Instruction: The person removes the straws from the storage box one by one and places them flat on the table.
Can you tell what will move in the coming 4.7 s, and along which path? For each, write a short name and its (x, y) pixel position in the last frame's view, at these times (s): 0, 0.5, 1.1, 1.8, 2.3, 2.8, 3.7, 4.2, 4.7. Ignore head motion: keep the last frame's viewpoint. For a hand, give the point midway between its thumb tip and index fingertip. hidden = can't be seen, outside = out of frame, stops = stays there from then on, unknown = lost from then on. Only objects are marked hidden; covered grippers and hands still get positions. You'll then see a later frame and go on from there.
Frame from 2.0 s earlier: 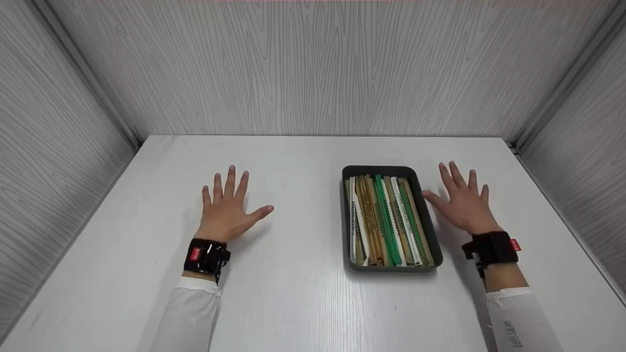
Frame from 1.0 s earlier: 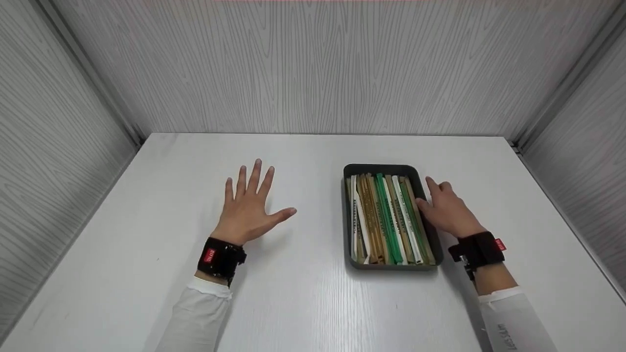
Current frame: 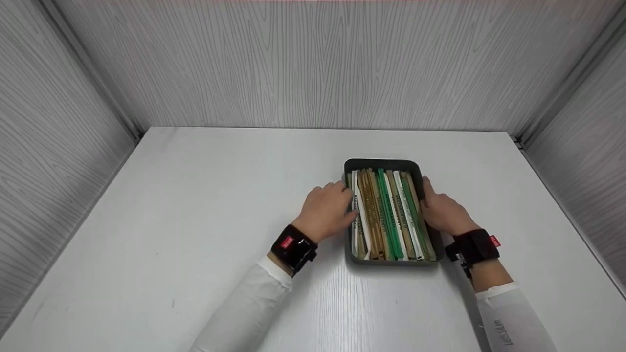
white paper-wrapped straw: (355, 212) (355, 211) (357, 208) (366, 187) (323, 171) (272, 196) (262, 207) (262, 208) (259, 211)
left hand: (347, 203) (355, 210) (352, 220) (356, 202) (314, 180) (265, 200) (257, 213) (256, 212) (275, 203)

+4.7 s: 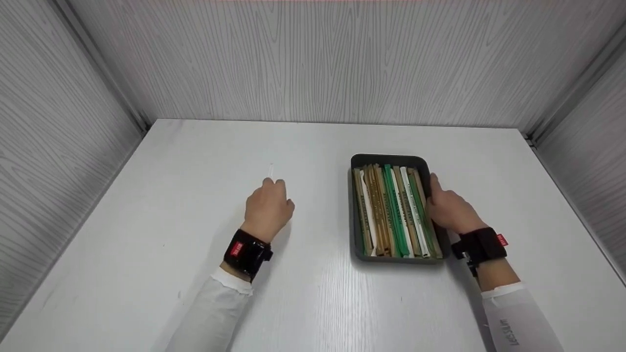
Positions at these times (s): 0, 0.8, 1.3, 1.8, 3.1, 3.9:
brown paper-wrapped straw: (405, 209) (405, 209) (405, 209) (405, 209) (398, 206) (374, 180)
left hand: (281, 197) (375, 201) (387, 212) (388, 210) (389, 208) (372, 172)

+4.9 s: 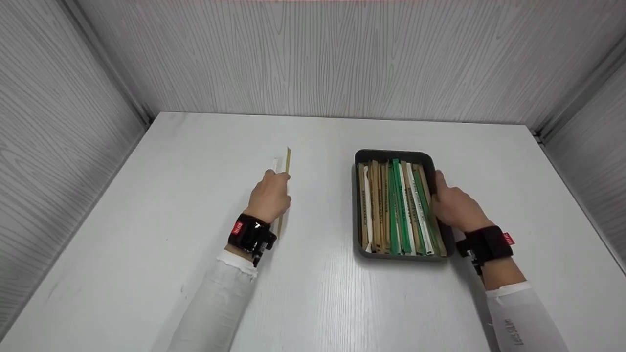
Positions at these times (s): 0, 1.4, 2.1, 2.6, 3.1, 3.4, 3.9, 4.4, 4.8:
brown paper-wrapped straw: (284, 194) (273, 198) stops
brown paper-wrapped straw: hidden hidden hidden hidden (385, 203) (382, 203) (382, 203) (381, 199) (379, 187)
left hand: (283, 183) (270, 194) (308, 171) (373, 178) (388, 191) (386, 192) (386, 192) (385, 188) (382, 177)

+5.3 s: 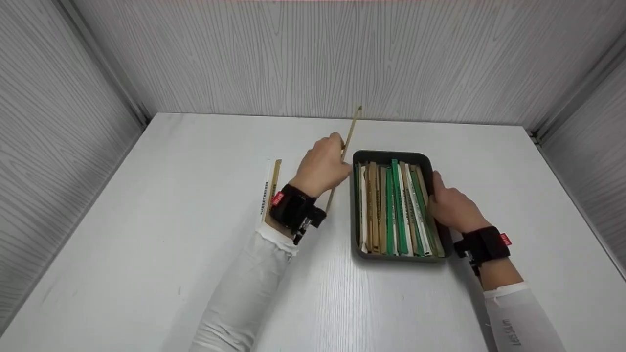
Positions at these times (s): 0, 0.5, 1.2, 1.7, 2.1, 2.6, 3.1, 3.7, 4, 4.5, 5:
brown paper-wrapped straw: (342, 159) (296, 180) (277, 197) stops
left hand: (338, 155) (293, 174) (275, 189) (274, 187) (275, 189) (279, 185) (340, 166) (397, 198) (400, 203) (401, 207) (399, 201)

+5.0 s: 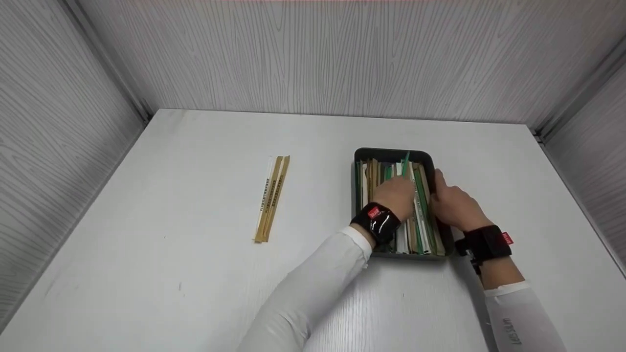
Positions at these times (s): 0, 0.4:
green paper-wrapped straw: (397, 197) (401, 181)
left hand: (400, 199) (397, 174)

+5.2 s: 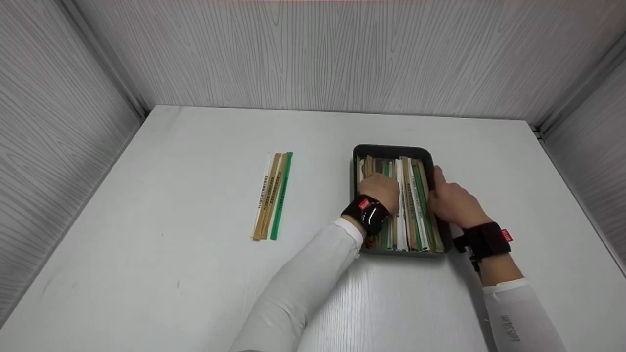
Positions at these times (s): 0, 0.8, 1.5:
brown paper-wrapped straw: (386, 202) (386, 200) (383, 159)
left hand: (381, 196) (383, 196) (376, 159)

